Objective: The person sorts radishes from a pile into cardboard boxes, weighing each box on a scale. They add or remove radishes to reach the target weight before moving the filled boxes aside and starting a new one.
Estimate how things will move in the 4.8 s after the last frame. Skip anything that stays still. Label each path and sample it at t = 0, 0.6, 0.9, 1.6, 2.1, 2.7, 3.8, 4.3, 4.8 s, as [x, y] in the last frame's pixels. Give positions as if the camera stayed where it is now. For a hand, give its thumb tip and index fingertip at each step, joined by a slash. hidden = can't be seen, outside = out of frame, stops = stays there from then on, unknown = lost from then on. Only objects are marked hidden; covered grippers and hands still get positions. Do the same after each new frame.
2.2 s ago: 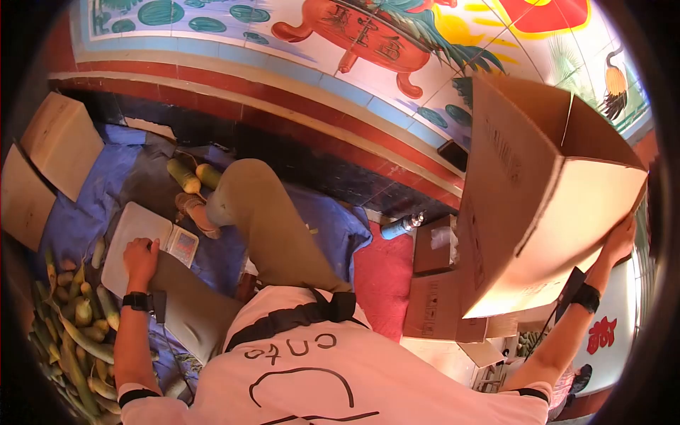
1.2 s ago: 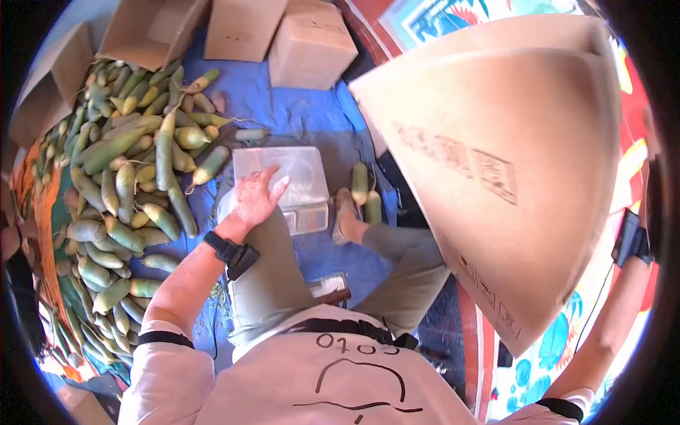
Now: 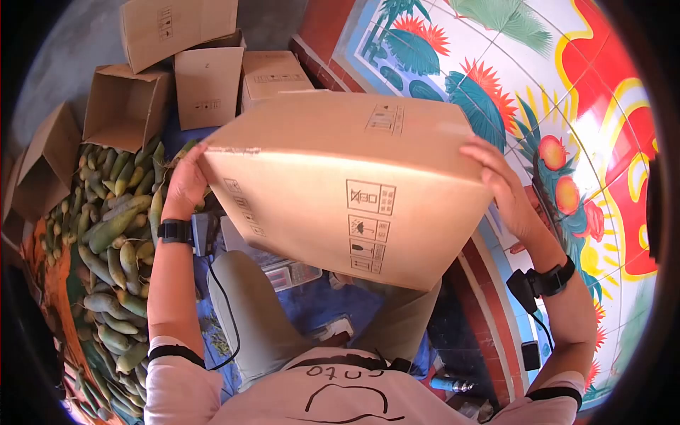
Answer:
open cardboard box: [345, 186] [283, 133] [265, 151] [266, 178] [261, 184] [270, 180] [264, 175] [262, 177] [269, 174]
left hand: [203, 140]/[216, 139] [159, 56]/[167, 63] [238, 129]/[217, 131] [280, 289]/[275, 281] [238, 263]/[194, 230] [239, 218]/[231, 173] [206, 180]/[203, 160] [212, 184]/[199, 162] [209, 183]/[195, 163]
right hand: [483, 176]/[468, 152] [406, 185]/[395, 180] [344, 197]/[327, 204] [361, 187]/[347, 187] [370, 160]/[368, 149] [381, 174]/[378, 161] [365, 185]/[358, 184] [366, 189]/[361, 189] [374, 198]/[368, 198]

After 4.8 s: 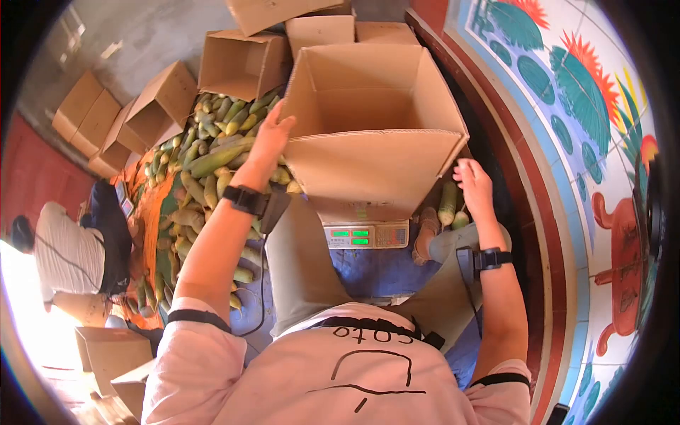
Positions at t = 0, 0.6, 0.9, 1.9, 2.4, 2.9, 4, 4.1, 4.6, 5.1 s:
plump green radish: [210, 192] [210, 192] [210, 192] [210, 192] [210, 192] [210, 191] [248, 237] [247, 230] [239, 197] [270, 208]
left hand: [292, 117]/[285, 101] [255, 217]/[258, 217] [260, 262]/[260, 258] [267, 279]/[269, 277] [237, 223]/[230, 222] [218, 203]/[209, 209] [247, 252]/[254, 262] [246, 248]/[253, 257] [228, 238]/[248, 241] [251, 253]/[274, 255]
right hand: [461, 164]/[457, 165] [484, 212]/[483, 209] [467, 202]/[468, 201] [502, 240]/[504, 238] [499, 236]/[501, 235] [502, 239]/[505, 237] [501, 244]/[503, 242] [500, 245]/[502, 243] [447, 230]/[441, 222] outside

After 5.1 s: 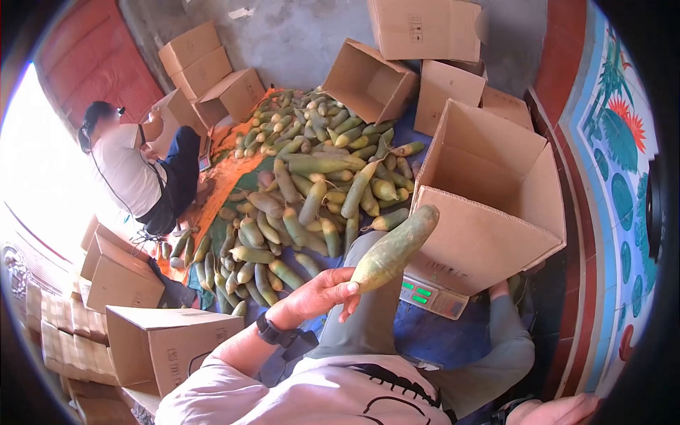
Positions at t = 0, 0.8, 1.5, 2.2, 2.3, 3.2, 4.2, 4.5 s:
plump green radish: [395, 249] [405, 255] [436, 286] [489, 271] [516, 251] [535, 222] hidden hidden
left hand: [356, 283]/[370, 290] [368, 287]/[375, 296] [387, 312]/[400, 313] [429, 257]/[438, 249] [433, 232]/[437, 208] [439, 209]/[440, 190] [431, 217]/[435, 186] [355, 244]/[349, 222]

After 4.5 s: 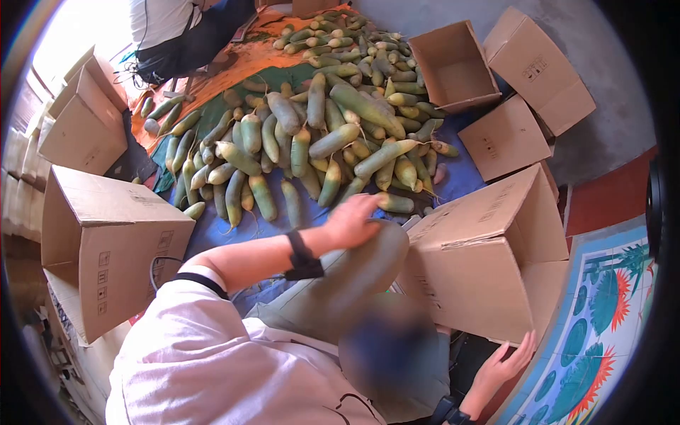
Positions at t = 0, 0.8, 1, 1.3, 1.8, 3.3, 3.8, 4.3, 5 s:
green radish with yellow tip and root: [262, 198] [262, 198] [262, 198] [265, 201] [276, 243] hidden [425, 309] [445, 360] [538, 338]
left hand: [373, 227]/[381, 200] [282, 221]/[274, 205] [281, 220]/[275, 207] [282, 229]/[280, 222] [277, 238]/[274, 226] unknown
right hand: [511, 342]/[529, 332] [444, 394]/[450, 392] [444, 391]/[450, 389] stops

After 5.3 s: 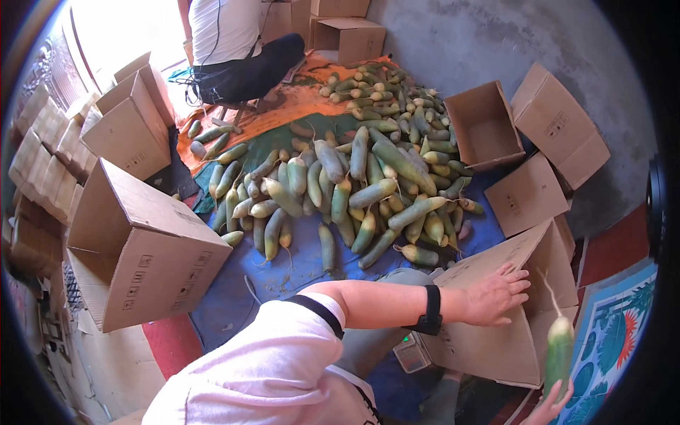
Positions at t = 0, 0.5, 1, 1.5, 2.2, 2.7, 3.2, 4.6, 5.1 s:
green radish with yellow tip and root: [558, 356] [542, 340] hidden hidden hidden hidden hidden hidden hidden
slim gray-green radish: [326, 248] [326, 248] [326, 248] [326, 248] [326, 248] [328, 241] [327, 247] [520, 373] [544, 350]
left hand: [506, 324]/[526, 297] [503, 312]/[519, 298] [503, 311]/[519, 297] [502, 309]/[520, 293] [335, 247]/[333, 232] [329, 267]/[331, 254] [332, 267]/[331, 265] [458, 341]/[474, 329] [430, 320]/[432, 320]
right hand: [563, 378]/[568, 375] [536, 341]/[543, 334] [524, 342]/[519, 340] [537, 340]/[535, 338] [484, 393]/[492, 389] [450, 420]/[455, 420] [446, 414]/[450, 414] [505, 398]/[532, 390] [545, 361]/[556, 351]

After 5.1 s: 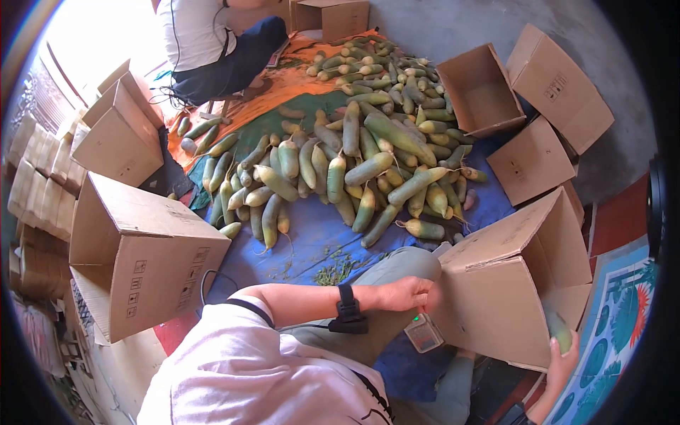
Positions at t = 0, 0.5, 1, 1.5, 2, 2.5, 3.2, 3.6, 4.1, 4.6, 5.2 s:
green radish with long curved root: [270, 221] [270, 221] [270, 221] [270, 221] [270, 221] [277, 226] [328, 235] [447, 225] [461, 412] outside [576, 371]
left hand: [435, 301]/[438, 302] [434, 297]/[437, 302] [423, 281]/[427, 287] [290, 238]/[288, 238] [279, 248]/[266, 243] [292, 249]/[291, 256] [324, 225]/[322, 239] [420, 222]/[400, 252] [469, 403]/[432, 412] [414, 413]/[398, 409] [491, 285]/[483, 296]
right hand: [559, 341]/[571, 330] [543, 333]/[541, 326] [545, 335]/[549, 328] [540, 337]/[551, 330] [542, 337]/[553, 334] [536, 330]/[549, 332] [538, 335]/[551, 328] [509, 354]/[533, 340] [435, 399]/[471, 385] outside/[463, 423] [539, 396]/[570, 387]

